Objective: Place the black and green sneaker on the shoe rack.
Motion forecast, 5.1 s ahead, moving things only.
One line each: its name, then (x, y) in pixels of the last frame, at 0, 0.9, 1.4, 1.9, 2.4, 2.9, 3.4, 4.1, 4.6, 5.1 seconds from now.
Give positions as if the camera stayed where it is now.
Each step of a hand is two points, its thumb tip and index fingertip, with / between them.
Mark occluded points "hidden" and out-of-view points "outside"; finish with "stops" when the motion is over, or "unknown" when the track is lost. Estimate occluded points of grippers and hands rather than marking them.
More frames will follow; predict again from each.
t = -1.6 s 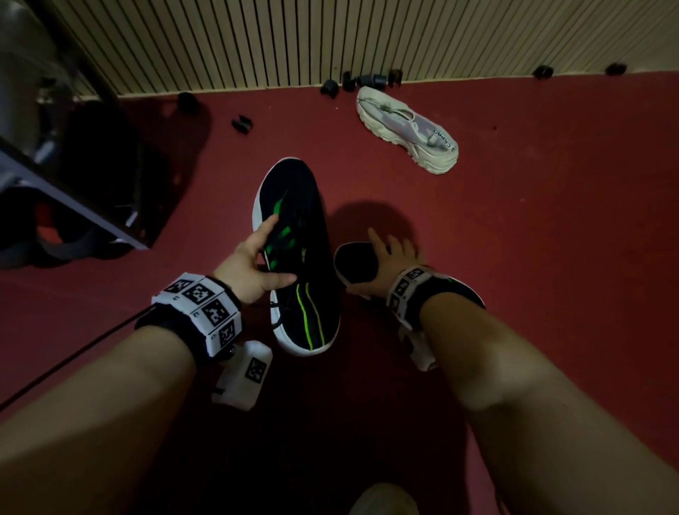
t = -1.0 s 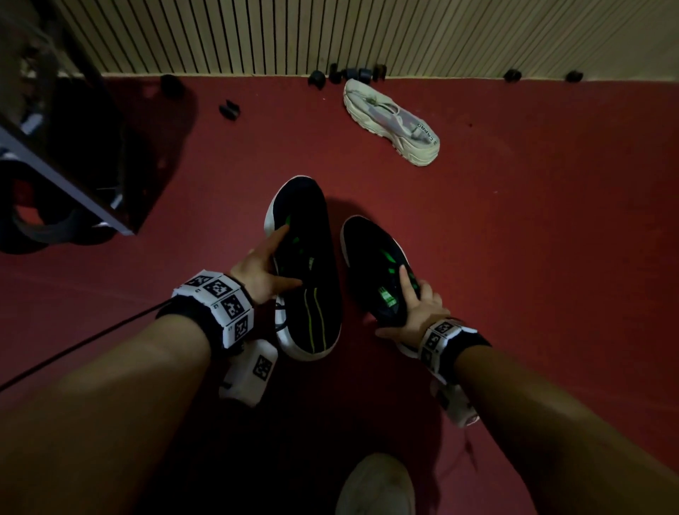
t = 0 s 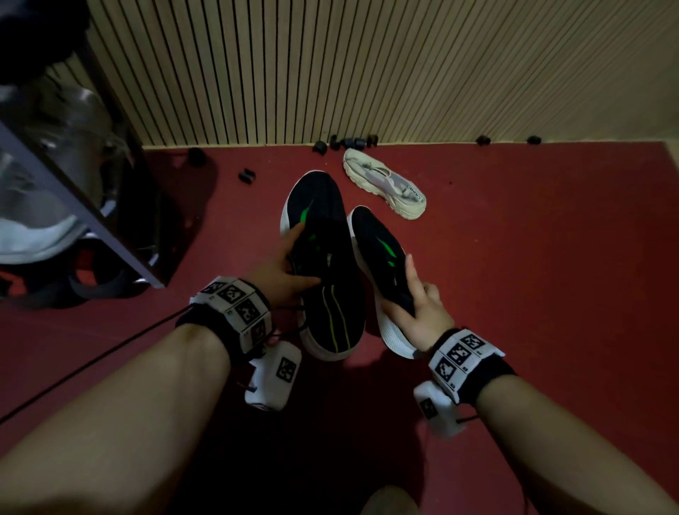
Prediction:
black and green sneaker: (324, 263) (289, 299) (20, 380) outside outside outside outside outside outside outside
black and green sneaker: (384, 278) (409, 322) (216, 356) outside hidden hidden outside outside outside outside
left hand: (313, 279)/(304, 223) (254, 339)/(266, 219) outside unknown
right hand: (384, 299)/(412, 251) (383, 391)/(531, 318) (183, 458)/(281, 326) outside unknown

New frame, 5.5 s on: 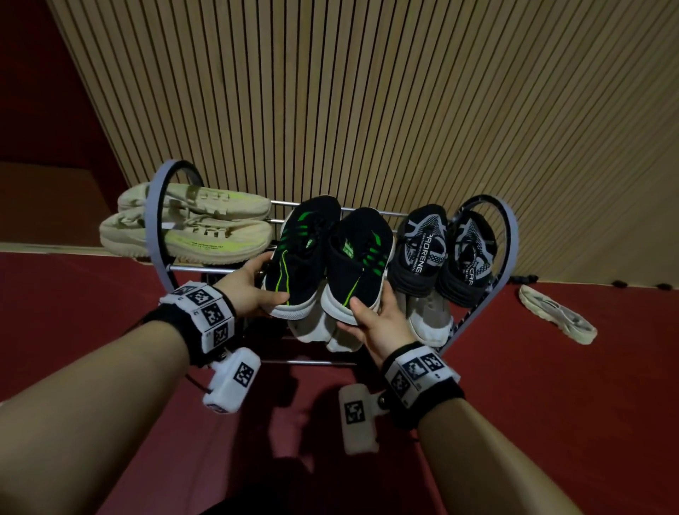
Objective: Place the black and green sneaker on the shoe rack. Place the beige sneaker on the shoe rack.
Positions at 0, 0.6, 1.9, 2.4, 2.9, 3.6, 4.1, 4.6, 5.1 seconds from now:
beige sneaker with gray panels: (2, 438) (2, 438) (2, 438) (2, 438) (2, 438) (7, 455) (81, 415) (192, 416) (298, 414)
left hand: (288, 294)/(278, 252) (279, 270)/(282, 240) (258, 289)/(256, 252) (77, 373)/(53, 341) (63, 428)/(24, 397) (59, 480)/(4, 446) (76, 452)/(73, 406) (171, 453)/(196, 393) (291, 460)/(317, 391)
right hand: (348, 302)/(369, 275) (340, 295)/(371, 267) (318, 330)/(340, 325) (199, 382)/(231, 340) (145, 437)/(177, 369) (110, 436)/(125, 378) (147, 425)/(160, 371) (227, 421)/(240, 359) (389, 419)/(410, 363)

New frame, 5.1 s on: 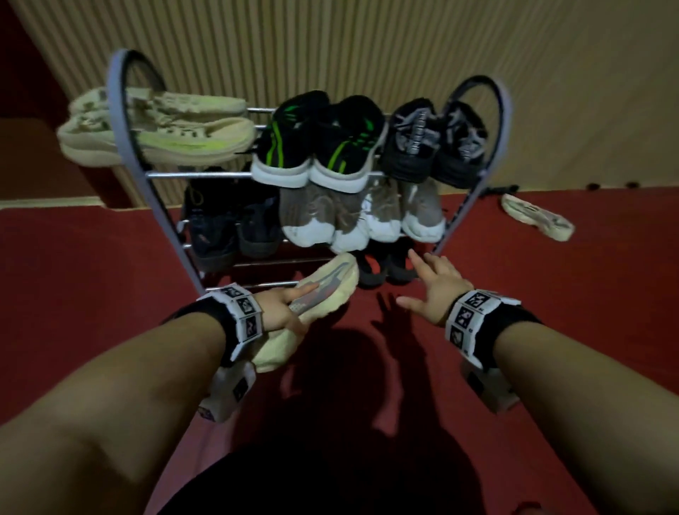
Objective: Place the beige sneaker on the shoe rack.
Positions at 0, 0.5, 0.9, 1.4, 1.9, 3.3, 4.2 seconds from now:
beige sneaker with gray panels: (308, 306) (407, 312) (548, 261) (659, 187) (594, 159) (548, 197) (535, 197)
left hand: (308, 337)/(322, 284) (399, 347)/(391, 283) (523, 294)/(510, 239) (618, 224)/(620, 179) (573, 199)/(571, 160) (542, 217)/(526, 193) (526, 219)/(512, 192)
right hand: (395, 296)/(410, 246) (466, 295)/(473, 250) (573, 256)/(580, 210) (674, 256)/outside (645, 214)/(678, 187) (541, 230)/(550, 220) (538, 237)/(540, 220)

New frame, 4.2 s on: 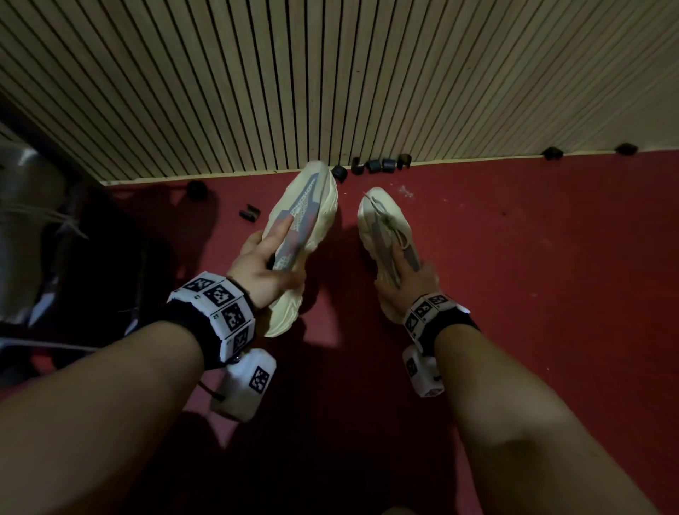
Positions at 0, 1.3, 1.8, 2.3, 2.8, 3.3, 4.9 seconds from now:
beige sneaker with gray panels: (297, 242) hidden outside outside outside outside outside
beige sneaker with gray panels: (387, 246) (238, 477) outside outside outside outside outside
right hand: (376, 279)/(396, 243) (225, 512)/(280, 430) outside/(128, 506) outside outside outside outside

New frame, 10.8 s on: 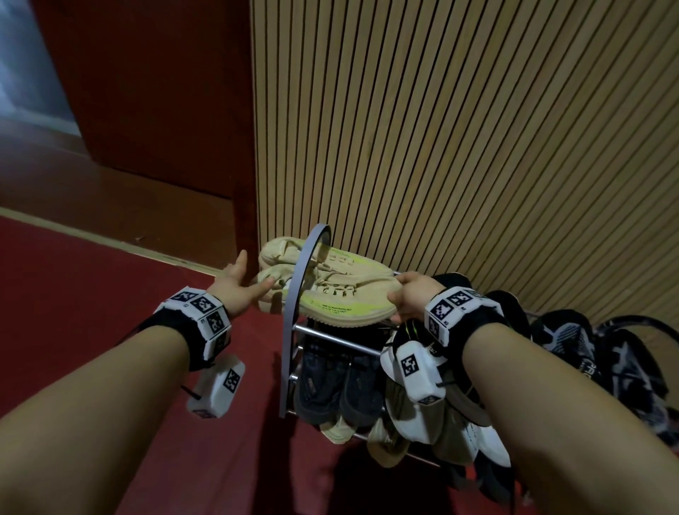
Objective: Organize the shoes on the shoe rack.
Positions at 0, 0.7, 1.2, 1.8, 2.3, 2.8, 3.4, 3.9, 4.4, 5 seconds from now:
cream sneaker with lime stripe: (334, 296) (373, 295) (458, 276) (366, 230) (298, 228) (281, 230) (284, 236) (345, 248) (407, 304) (413, 322)
cream sneaker with lime stripe: (329, 260) (329, 260) (329, 260) (329, 260) (329, 260) (335, 263) (341, 259) (426, 257) (461, 287) (449, 302)
left hand: (274, 278)/(244, 250) (322, 296)/(300, 255) (370, 286)/(331, 247) (378, 283)/(324, 209) (307, 277)/(258, 198) (283, 279)/(246, 199) (285, 283)/(247, 205) (342, 293)/(308, 218) (406, 348)/(376, 262) (412, 341)/(385, 289)
right hand: (390, 300)/(387, 285) (438, 288)/(418, 274) (524, 304)/(516, 279) (401, 296)/(411, 255) (378, 269)/(387, 224) (338, 293)/(344, 245) (353, 280)/(353, 231) (450, 299)/(464, 237) (475, 327)/(495, 269) (454, 330)/(452, 315)

